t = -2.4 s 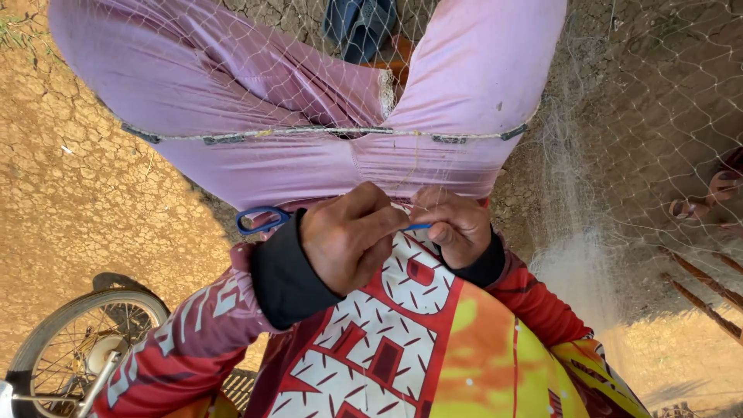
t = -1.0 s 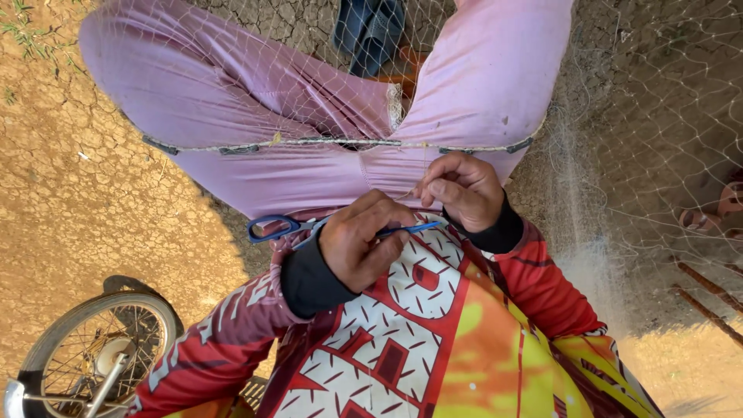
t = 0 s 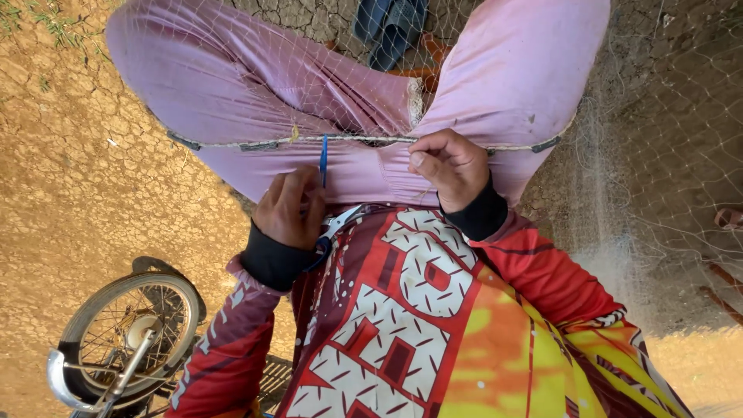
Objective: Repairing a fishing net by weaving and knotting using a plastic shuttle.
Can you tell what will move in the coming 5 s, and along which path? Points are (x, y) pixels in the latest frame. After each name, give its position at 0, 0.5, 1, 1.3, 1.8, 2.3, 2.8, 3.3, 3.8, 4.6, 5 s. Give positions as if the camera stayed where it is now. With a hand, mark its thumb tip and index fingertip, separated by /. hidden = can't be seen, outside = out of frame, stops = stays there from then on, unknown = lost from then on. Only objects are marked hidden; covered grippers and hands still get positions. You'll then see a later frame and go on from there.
blue plastic netting shuttle: (323, 168) (319, 172) (319, 172) (319, 172) (319, 172) (319, 172) (319, 172) (319, 172) (319, 172) (322, 177) (315, 232)
blue-handled scissors: (332, 228) (327, 231) (298, 312) (326, 284) (366, 208) (375, 196) (366, 216) (270, 263) (313, 270) (331, 217) (331, 217)
fishing net with weighted rope: (406, 140) (407, 139) (410, 136) (412, 137) (412, 134) (415, 132) (415, 135) (421, 144) (415, 141) (417, 143) (411, 142)
left hand: (323, 188)/(315, 171) (313, 254)/(309, 225) (291, 333)/(308, 283) (331, 312)/(342, 258) (391, 236)/(384, 191) (386, 214)/(393, 165) (374, 238)/(388, 195) (289, 295)/(290, 246) (314, 298)/(324, 243) (330, 190)/(317, 185) (307, 243)/(308, 216)
right hand: (412, 156)/(411, 149) (412, 158)/(412, 152) (420, 157)/(418, 150) (425, 153)/(425, 145) (433, 154)/(434, 146) (432, 159)/(435, 156) (437, 166)/(438, 169) (452, 165)/(450, 169) (449, 97)/(453, 93) (424, 145)/(424, 122) (415, 153)/(411, 139)

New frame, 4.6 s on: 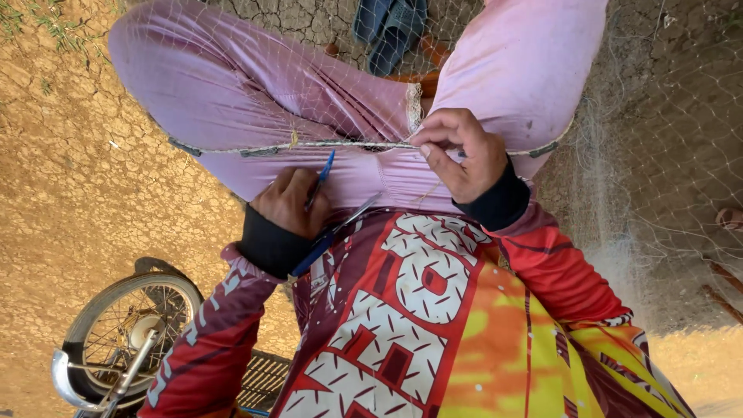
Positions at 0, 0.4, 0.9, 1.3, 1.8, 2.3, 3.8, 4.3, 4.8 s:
blue plastic netting shuttle: (320, 180) (313, 236) (439, 288) (430, 277) (467, 131) (505, 151) (422, 239) (433, 262) (441, 111)
fishing net with weighted rope: (416, 145) (410, 144) (411, 141) (415, 145) (440, 151) (452, 156) (412, 147) (417, 151) (433, 154)
left hand: (330, 192)/(317, 186) (306, 246)/(307, 219) (475, 277)/(484, 272) (463, 277)/(479, 267) (397, 123)/(395, 121) (437, 124)/(441, 116) (426, 235)/(417, 232) (424, 256)/(428, 252) (379, 104)/(380, 105)
right hand: (423, 147)/(423, 124) (414, 154)/(410, 141) (432, 157)/(433, 130) (424, 183)/(427, 172) (409, 202)/(407, 193) (410, 208)/(411, 199) (436, 136)/(430, 127) (430, 144)/(430, 112) (406, 190)/(399, 178)

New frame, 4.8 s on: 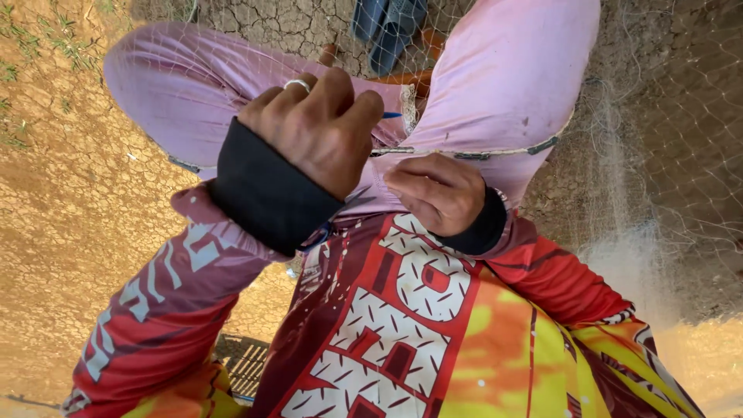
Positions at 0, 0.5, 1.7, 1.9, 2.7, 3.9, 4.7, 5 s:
blue plastic netting shuttle: (390, 115) (407, 130) (454, 167) (500, 250) (433, 209) (276, 221) hidden hidden
fishing net with weighted rope: (418, 152) (427, 152) (467, 158) (412, 153) (424, 144) (408, 144) (392, 168) (397, 148)
left hand: (356, 107)/(356, 109) (380, 113)/(375, 114) (441, 165)/(440, 158) (512, 235)/(504, 245) (406, 212)/(424, 191) (312, 200)/(323, 185) unknown
right hand: (397, 189)/(388, 178) (394, 199)/(387, 187) (395, 202)/(393, 202) (408, 193)/(412, 185) (453, 182)/(450, 181) outside unknown

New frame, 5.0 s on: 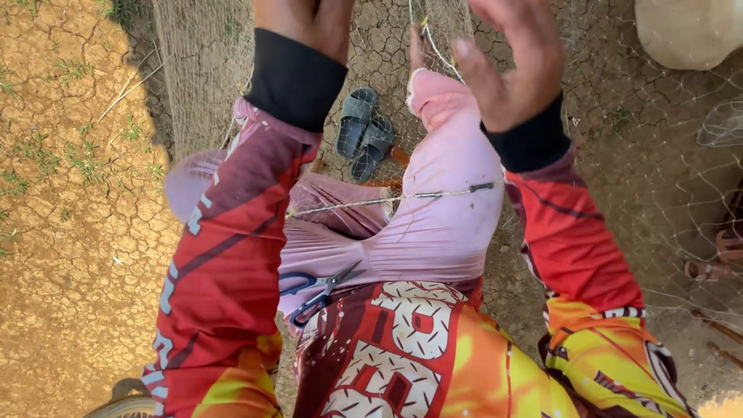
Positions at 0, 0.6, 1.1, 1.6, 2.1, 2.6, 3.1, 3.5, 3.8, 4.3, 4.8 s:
blue plastic netting shuttle: hidden (347, 62) (333, 92) (325, 97) (358, 120) (339, 105) (341, 92) (327, 74) (336, 79) (330, 78) (358, 108)
fishing net with weighted rope: (401, 197) (405, 250) (400, 234) (400, 224) (396, 210) (390, 215) (397, 231) (394, 228) (397, 223) (402, 217) (400, 213)
short yellow twine: hidden (367, 57) (354, 84) (347, 89) (379, 118) (358, 100) (379, 97) (366, 81) (371, 90) (386, 111) (393, 109)
left hand: outside (373, 73)/(377, 72) (362, 79)/(364, 91) (361, 81)/(366, 89) (390, 113)/(393, 112) (367, 94)/(372, 94) (381, 87)/(385, 84) (366, 78)/(372, 72) (365, 84)/(384, 78) (378, 90)/(384, 68) (378, 118)/(385, 112)
right hand: (461, 41)/outside (486, 274)/(490, 273) (468, 207)/(466, 185) (517, 142)/(505, 150) (486, 268)/(489, 279) (498, 192)/(496, 175) (388, 126)/(393, 54) (420, 74)/(424, 76) (412, 149)/(413, 146) (372, 111)/(378, 104) (415, 114)/(415, 113)

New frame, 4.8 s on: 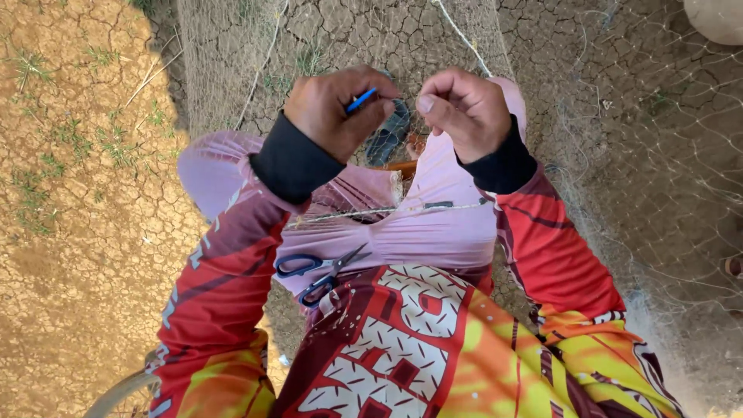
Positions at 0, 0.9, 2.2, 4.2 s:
blue plastic netting shuttle: (361, 100) (316, 111) outside (313, 39)
fishing net with weighted rope: (406, 208) (406, 207) (405, 188) (392, 198)
short yellow twine: (397, 100) (358, 82) outside outside
left hand: (382, 110)/(389, 103) (357, 114)/(350, 94) outside (357, 28)/(352, 27)
right hand: (423, 105)/(423, 104) (411, 115)/(418, 116) outside outside

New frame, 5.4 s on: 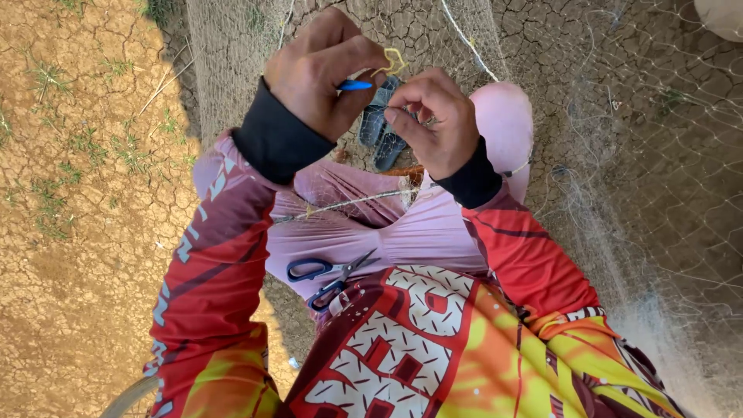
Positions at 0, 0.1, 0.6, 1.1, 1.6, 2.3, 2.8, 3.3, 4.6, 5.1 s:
blue plastic netting shuttle: (353, 86) (366, 96) (384, 109) (373, 100) (384, 96) (382, 102) (375, 98) (359, 94) (321, 104) (353, 136)
short yellow twine: (391, 62) (401, 78) (398, 89) (400, 81) (401, 75) (401, 86) (405, 84) (393, 79) (370, 39) (395, 44)
left hand: (371, 82)/(380, 64) (372, 90)/(384, 80) (370, 94)/(374, 88) (363, 94)/(367, 92) (367, 93)/(365, 93) (378, 106)/(391, 102) (385, 108)/(394, 104) (378, 109)/(383, 100) (380, 118)/(373, 113) (395, 167)/(383, 167)
right hand: (391, 114)/(395, 110) (396, 116)/(400, 112) (404, 108)/(409, 106) (404, 104)/(410, 103) (401, 106)/(409, 106) (406, 101)/(409, 89) (412, 99)/(429, 90) (396, 115)/(398, 98) (381, 43)/(380, 49) (411, 53)/(401, 42)

